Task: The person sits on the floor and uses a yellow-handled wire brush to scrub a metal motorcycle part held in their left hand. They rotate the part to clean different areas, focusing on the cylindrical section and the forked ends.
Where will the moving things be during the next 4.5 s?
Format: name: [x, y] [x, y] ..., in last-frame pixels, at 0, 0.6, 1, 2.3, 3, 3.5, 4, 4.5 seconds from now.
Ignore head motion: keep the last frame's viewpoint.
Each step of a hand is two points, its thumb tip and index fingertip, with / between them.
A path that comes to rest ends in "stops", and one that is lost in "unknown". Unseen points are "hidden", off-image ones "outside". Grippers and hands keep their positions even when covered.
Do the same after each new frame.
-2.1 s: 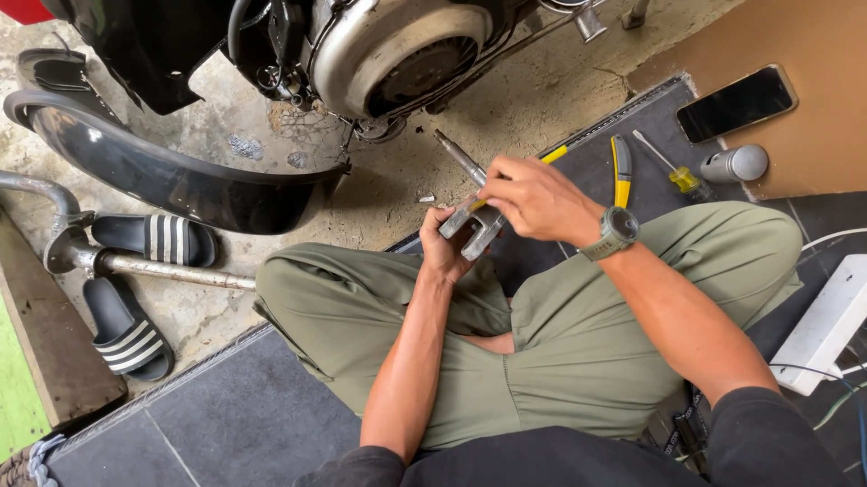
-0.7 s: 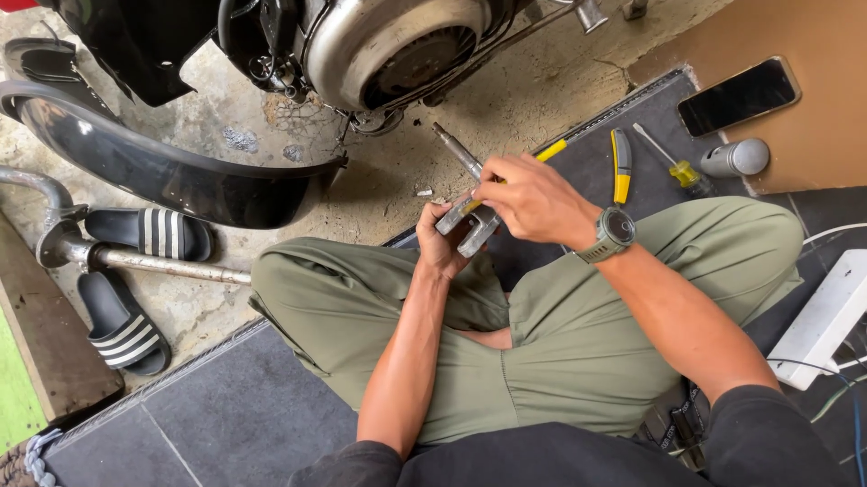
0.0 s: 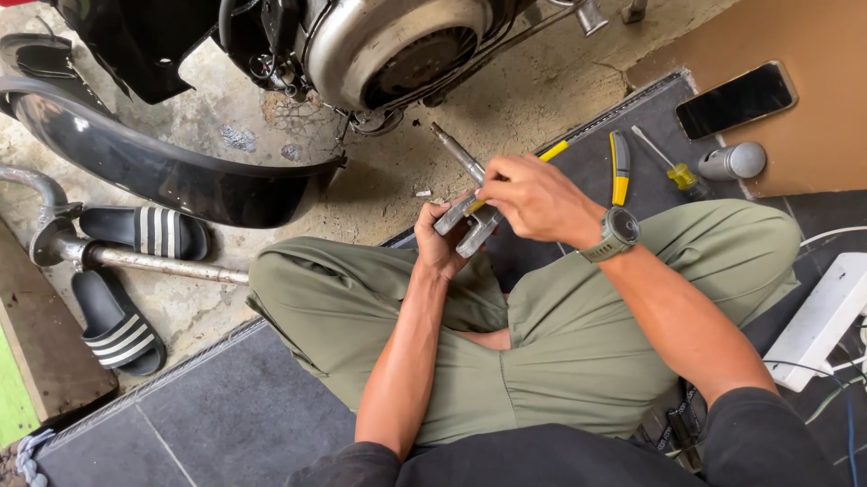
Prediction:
forked metal part with shaft: [481, 207] [483, 204] [483, 203] [474, 201] [475, 200] [478, 204] [474, 223] [480, 208]
yellow-handled wire brush: [515, 176] [535, 160] [535, 160] [512, 171] [511, 172] [516, 168] [496, 184] [506, 171]
left hand: [449, 204]/[483, 186] [446, 203]/[482, 184] [445, 203]/[481, 184] [442, 201]/[478, 184] [444, 199]/[478, 183] [449, 201]/[478, 193] [456, 206]/[469, 208] [457, 203]/[473, 209]
right hand: [489, 198]/[484, 202] [507, 179]/[505, 183] [506, 179]/[502, 184] [491, 192]/[487, 198] [489, 191]/[488, 199] [488, 184]/[486, 194] [472, 205]/[467, 214] [491, 184]/[481, 194]

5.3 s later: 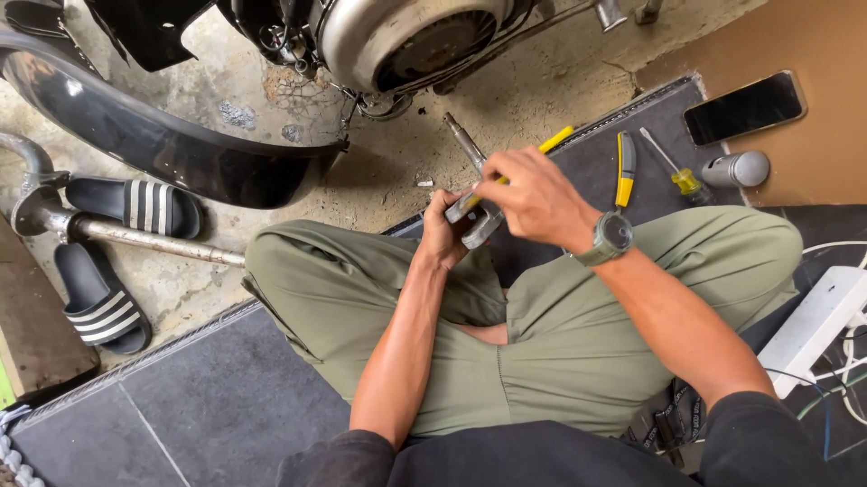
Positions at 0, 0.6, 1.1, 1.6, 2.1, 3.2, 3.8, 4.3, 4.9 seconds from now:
forked metal part with shaft: [482, 207] [484, 204] [478, 216] [479, 214] [478, 217] [481, 211] [485, 202] [490, 198] [490, 188]
yellow-handled wire brush: [513, 169] [515, 164] [508, 178] [510, 175] [516, 177] [524, 172] [540, 162] [546, 173] [575, 160]
left hand: [462, 194]/[484, 196] [463, 196]/[477, 201] [462, 195]/[478, 200] [462, 195]/[479, 201] [462, 198]/[483, 201] [462, 198]/[481, 197] [462, 194]/[492, 178] [459, 198]/[489, 167] [465, 214]/[480, 166]
right hand: [494, 186]/[482, 196] [496, 178]/[486, 189] [489, 194]/[472, 207] [494, 189]/[476, 199] [488, 194]/[475, 206] [489, 190]/[486, 199] [504, 180]/[505, 184] [507, 179]/[513, 179] [536, 172]/[538, 173]

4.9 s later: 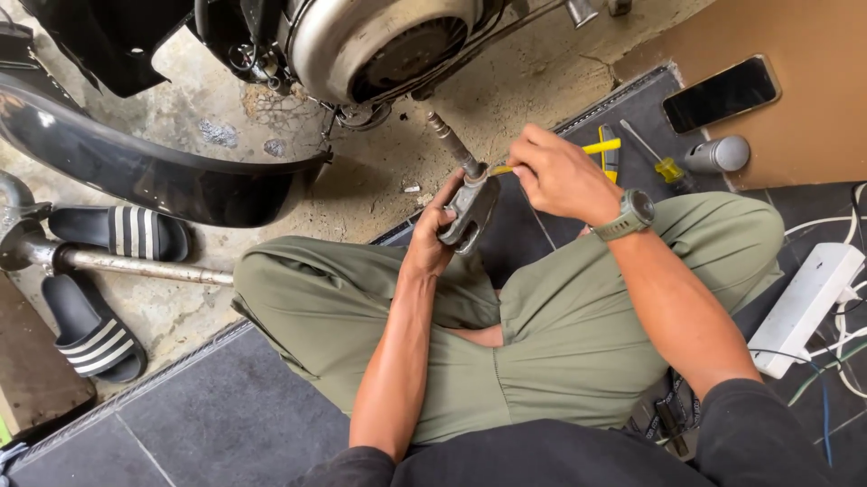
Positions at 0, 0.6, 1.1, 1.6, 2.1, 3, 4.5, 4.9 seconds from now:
forked metal part with shaft: [474, 191] [467, 183] [474, 182] [463, 177] [469, 180] stops
yellow-handled wire brush: [555, 158] [524, 175] [555, 153] [528, 178] [556, 161] [546, 168] [534, 168] [535, 167]
left hand: [451, 218]/[463, 169] [447, 220]/[452, 166] [458, 226]/[463, 163] [462, 210]/[449, 152] [495, 222]/[457, 148] [493, 220]/[452, 144] stops
right hand: [518, 172]/[520, 174] [498, 187]/[500, 187] [521, 164]/[517, 159] [501, 188]/[492, 182] [518, 171]/[520, 164] [508, 187]/[510, 184] [495, 185]/[503, 187] [500, 184]/[506, 183]

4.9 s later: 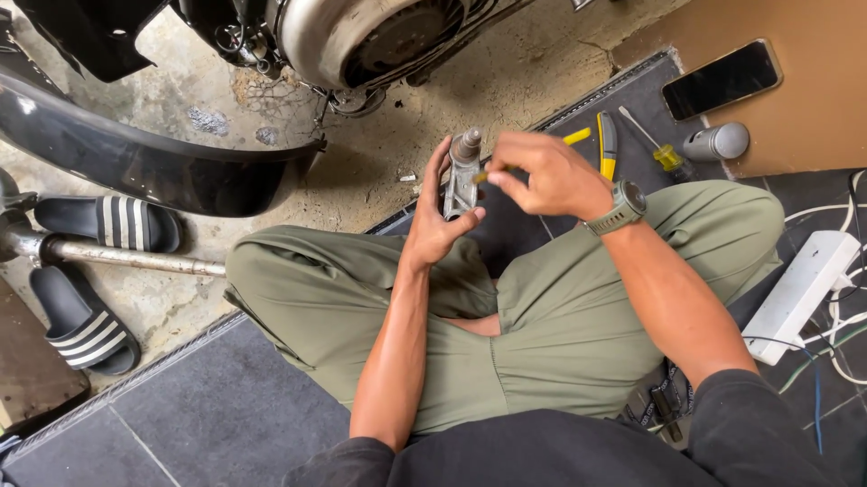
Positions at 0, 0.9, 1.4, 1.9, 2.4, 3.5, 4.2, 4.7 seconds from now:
yellow-handled wire brush: [531, 156] [540, 149] [536, 159] [527, 169] [536, 166] [509, 200] [518, 192] [505, 205]
right hand: [496, 173]/[501, 171] [498, 170]/[505, 167] [497, 182]/[501, 180] [490, 182]/[489, 177] [497, 179]/[495, 177] [481, 185]/[496, 195] [493, 185]/[484, 167] [481, 188]/[485, 192]

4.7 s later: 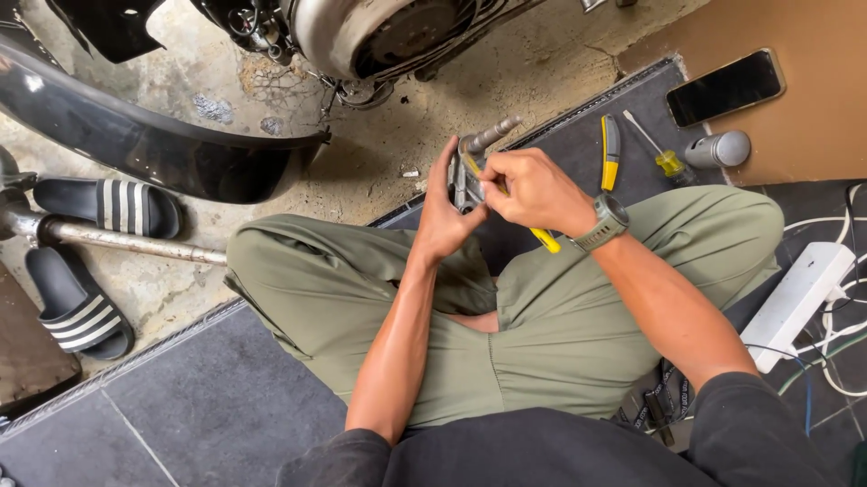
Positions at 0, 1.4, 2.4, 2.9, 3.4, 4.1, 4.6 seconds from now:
yellow-handled wire brush: [509, 202] [509, 203] [513, 205] [513, 210] [514, 195] [519, 178] [527, 169]
right hand: [486, 184]/[489, 188] [485, 188]/[487, 189] [487, 193]/[490, 194] [489, 193]/[496, 198] [487, 179]/[495, 182] [500, 168]/[500, 164] [499, 181]/[501, 177]

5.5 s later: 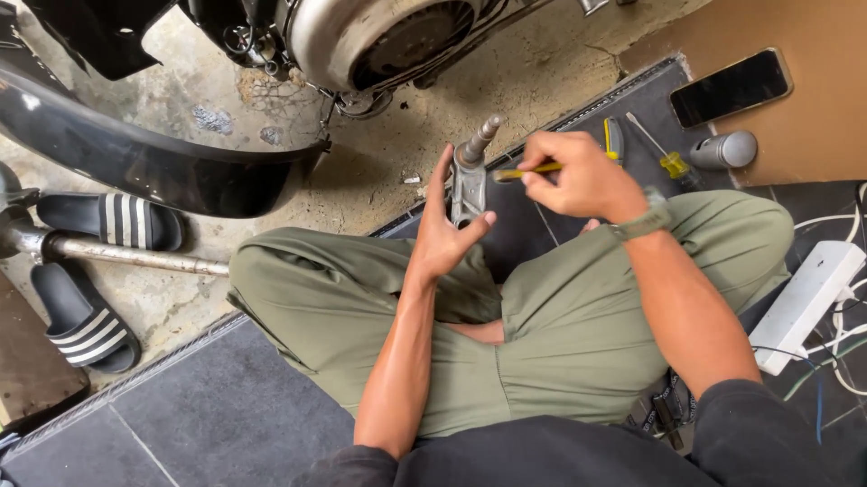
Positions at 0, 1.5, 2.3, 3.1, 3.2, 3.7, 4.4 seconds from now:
forked metal part with shaft: [469, 174] [461, 180] [449, 168] [456, 170] [468, 172] [502, 173] [486, 206]
yellow-handled wire brush: [554, 166] [544, 157] [540, 148] [549, 148] [554, 146] [562, 137] [543, 153]
left hand: [494, 216]/[448, 141] [479, 224]/[444, 154] [489, 206]/[413, 148] [447, 190]/[432, 156] [464, 196]/[444, 158] [491, 209]/[474, 172] [436, 178]/[471, 175]
right hand: [524, 177]/[530, 167] [521, 152]/[517, 131] [515, 140]/[526, 137] [552, 117]/[542, 128] [561, 111]/[551, 122] [581, 107]/[563, 116] [546, 141]/[525, 143]

